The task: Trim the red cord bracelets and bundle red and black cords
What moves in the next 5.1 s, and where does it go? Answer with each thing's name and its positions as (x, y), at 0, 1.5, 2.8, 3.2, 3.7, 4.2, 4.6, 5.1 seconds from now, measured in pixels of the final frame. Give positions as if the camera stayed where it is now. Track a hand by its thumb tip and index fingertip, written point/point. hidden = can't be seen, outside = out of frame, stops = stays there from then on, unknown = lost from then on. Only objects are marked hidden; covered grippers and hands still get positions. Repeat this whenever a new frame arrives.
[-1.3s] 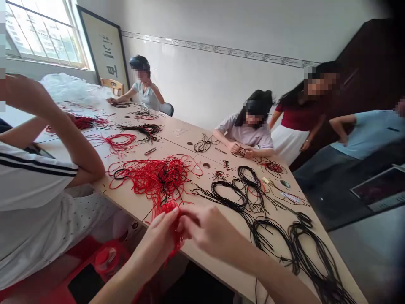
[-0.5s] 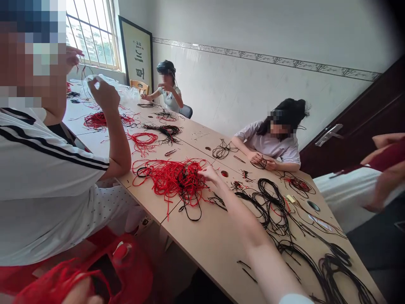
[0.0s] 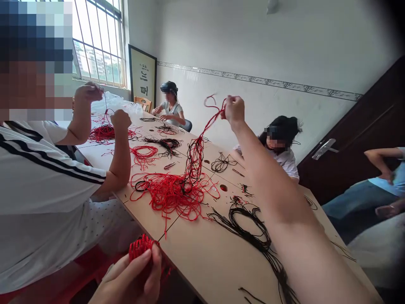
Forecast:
bundle of looped cords, mostly red: (143, 250) (168, 235) outside outside outside (229, 288) (228, 289) outside
red cord bracelet: (202, 135) (214, 141) outside outside hidden hidden hidden hidden
coil of black cords: (245, 225) (245, 225) (245, 225) (245, 225) (245, 225) (248, 223) (240, 248) (238, 247)
left hand: (153, 251)/(152, 266) (179, 218)/(182, 219) outside unknown
right hand: (217, 104)/(214, 110) (231, 84)/(238, 86) (355, 227)/(358, 232) (301, 286)/(307, 290) unknown

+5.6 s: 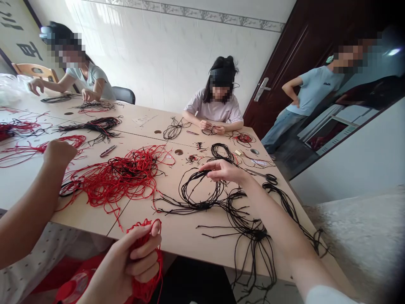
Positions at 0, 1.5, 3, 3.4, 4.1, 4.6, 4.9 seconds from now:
bundle of looped cords, mostly red: (144, 258) (185, 265) hidden hidden hidden (189, 225) (159, 265)
coil of black cords: (199, 189) (208, 238) hidden hidden hidden (198, 211) (150, 242)
coil of black cords: (222, 154) (222, 154) (222, 154) (222, 154) (219, 156) (205, 148) (177, 235)
left hand: (154, 228)/(156, 238) (198, 226)/(195, 200) unknown
right hand: (206, 177)/(199, 172) (216, 263)/(221, 245) (226, 178)/(226, 183) (221, 147)/(222, 145) (215, 144)/(216, 143) (203, 136)/(202, 139) (176, 241)/(161, 220)

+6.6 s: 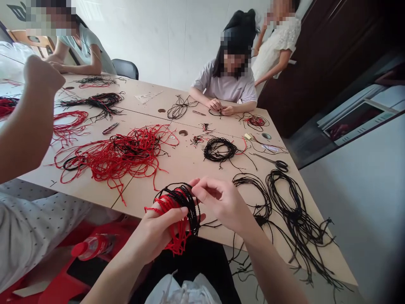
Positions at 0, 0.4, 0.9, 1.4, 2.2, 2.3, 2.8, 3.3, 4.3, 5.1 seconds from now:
bundle of looped cords, mostly red: (175, 217) (172, 218) (170, 218) (170, 220) (170, 220) (170, 220) (168, 220) (165, 221) (169, 218) (171, 219)
left hand: (189, 203)/(190, 176) (181, 206)/(189, 176) (177, 207)/(189, 176) (178, 210)/(190, 177) (176, 211)/(189, 179) (176, 210)/(188, 180) (180, 207)/(189, 184) (178, 199)/(185, 192) (183, 191)/(188, 202) (190, 199)/(194, 195)
right hand: (193, 186)/(193, 198) (184, 201)/(183, 205) (185, 196)/(186, 204) (186, 199)/(185, 207) (179, 211)/(184, 212) (178, 212)/(183, 213) (178, 215)/(180, 209) (187, 203)/(187, 200) (192, 208)/(192, 214) (204, 200)/(189, 206)

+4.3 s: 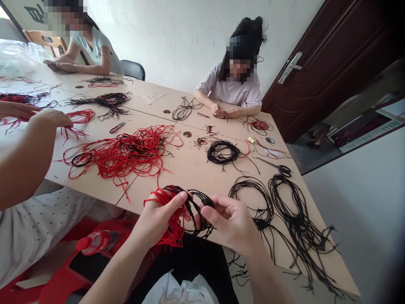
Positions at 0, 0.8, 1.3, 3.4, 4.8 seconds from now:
bundle of looped cords, mostly red: (175, 215) (178, 217) (174, 217) hidden (81, 233)
coil of black cords: (197, 211) (200, 211) (197, 211) hidden (91, 225)
red cord bracelet: hidden hidden hidden (123, 161) (103, 181)
left hand: (189, 190)/(193, 202) (197, 198)/(199, 194) (203, 215)/(201, 199) unknown
right hand: (199, 207)/(197, 213) (210, 200)/(195, 205) (201, 211)/(198, 207) (116, 161)/(121, 158) (105, 127)/(117, 135)

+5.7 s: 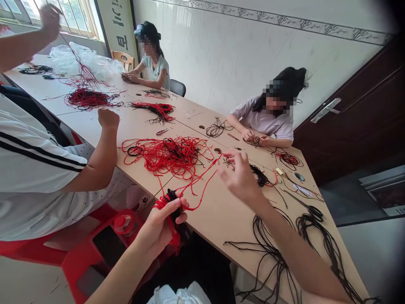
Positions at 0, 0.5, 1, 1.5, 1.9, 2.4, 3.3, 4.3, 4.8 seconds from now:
bundle of looped cords, mostly red: (170, 213) (153, 217) (70, 249) (96, 238) (112, 231) (141, 195) (163, 188) (166, 207) (134, 215)
coil of black cords: (175, 207) (161, 209) (77, 237) (104, 229) (121, 224) (147, 192) (169, 188) (172, 206) (136, 212)
red cord bracelet: (201, 180) (182, 204) hidden hidden hidden hidden hidden hidden hidden
red cord bracelet: hidden hidden hidden (159, 158) (179, 131) (194, 152) (227, 168) (191, 215) (172, 219)
left hand: (183, 199)/(182, 197) (170, 198)/(172, 195) (88, 235)/(85, 251) unknown
right hand: (217, 166)/(225, 157) (184, 205)/(182, 209) (162, 165)/(166, 168) (157, 162)/(157, 157) (177, 111)/(177, 116) (194, 93)/(200, 101) (265, 106)/(264, 116) (183, 197)/(182, 194) (206, 159)/(206, 162)

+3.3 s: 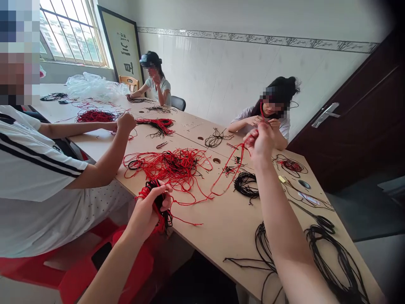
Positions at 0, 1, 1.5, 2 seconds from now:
bundle of looped cords, mostly red: (156, 201) (156, 221) (125, 228) hidden
coil of black cords: (161, 201) (163, 219) (127, 226) hidden
red cord bracelet: (218, 179) (181, 228) (162, 233) hidden
left hand: (169, 185)/(167, 187) (169, 208)/(172, 214) (136, 213)/(133, 215) unknown
right hand: (252, 119)/(252, 128) (173, 209)/(173, 207) (202, 170)/(203, 173) (202, 161)/(203, 161)

